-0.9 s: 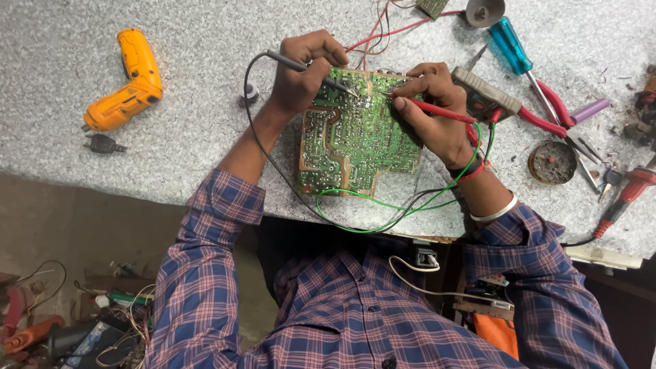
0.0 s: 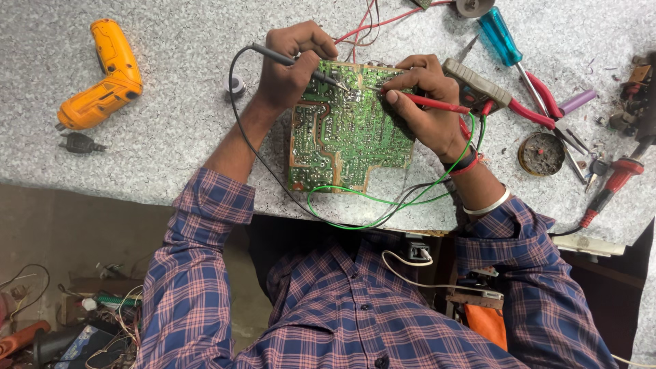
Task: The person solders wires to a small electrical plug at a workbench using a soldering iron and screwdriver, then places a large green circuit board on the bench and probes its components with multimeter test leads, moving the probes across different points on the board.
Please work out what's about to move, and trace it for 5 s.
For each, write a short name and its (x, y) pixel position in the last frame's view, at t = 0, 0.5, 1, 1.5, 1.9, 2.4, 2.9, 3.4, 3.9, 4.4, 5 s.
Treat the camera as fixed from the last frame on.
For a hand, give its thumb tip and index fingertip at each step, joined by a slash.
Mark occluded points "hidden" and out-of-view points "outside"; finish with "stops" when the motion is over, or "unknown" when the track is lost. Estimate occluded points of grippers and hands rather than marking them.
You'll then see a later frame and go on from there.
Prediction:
red multimeter probe: (424, 100) (418, 105) (419, 102) (426, 95) (431, 87) (429, 91) (422, 90) stops
right hand: (387, 98)/(388, 86) (380, 107)/(380, 96) (382, 99)/(385, 83) (393, 87)/(393, 77) (399, 77)/(398, 70) (395, 81)/(394, 74) (391, 81)/(389, 72) (391, 80)/(389, 72) (391, 78)/(389, 69) (390, 81)/(389, 70) (389, 84)/(389, 71)

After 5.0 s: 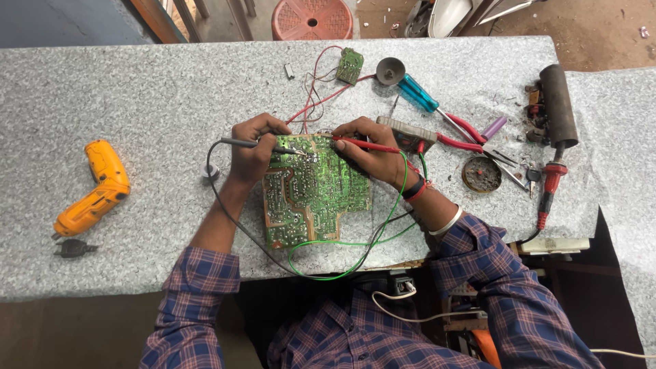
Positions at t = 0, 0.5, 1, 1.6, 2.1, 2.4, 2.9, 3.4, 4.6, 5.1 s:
large green circuit board: (314, 188) (314, 188) (314, 188) (314, 188) (314, 188) (314, 188) (314, 184) (310, 171) stops
gray multimeter probe: (259, 146) (261, 145) (261, 146) (261, 146) (263, 147) (264, 146) (261, 151) (246, 146) (250, 145) (245, 147)
red multimeter probe: (365, 144) (366, 144) (366, 145) (366, 145) (368, 143) (383, 134) (399, 139) (406, 132) (376, 151) (405, 127)
left hand: (270, 136)/(284, 134) (271, 136)/(285, 133) (272, 137)/(285, 133) (271, 137)/(285, 133) (271, 138)/(284, 134) (271, 137)/(285, 134) (271, 139)/(283, 137) (253, 135)/(267, 130) (256, 132)/(270, 128) (253, 135)/(261, 139)
right hand: (338, 145)/(337, 136) (338, 145)/(336, 135) (339, 146)/(337, 135) (339, 147)/(337, 135) (344, 142)/(341, 135) (357, 130)/(351, 123) (373, 136)/(363, 139) (381, 135)/(370, 138) (344, 156)/(339, 151) (384, 136)/(374, 146)

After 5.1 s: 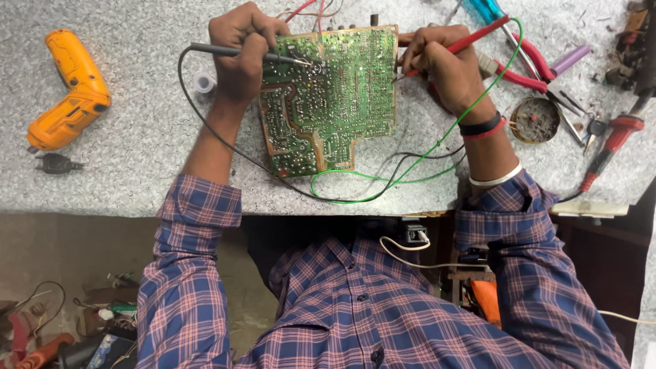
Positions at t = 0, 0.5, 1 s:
red multimeter probe: (457, 45) (450, 49) (435, 66)
right hand: (426, 55)/(410, 68) (417, 62)/(404, 74) (407, 92)/(397, 101)

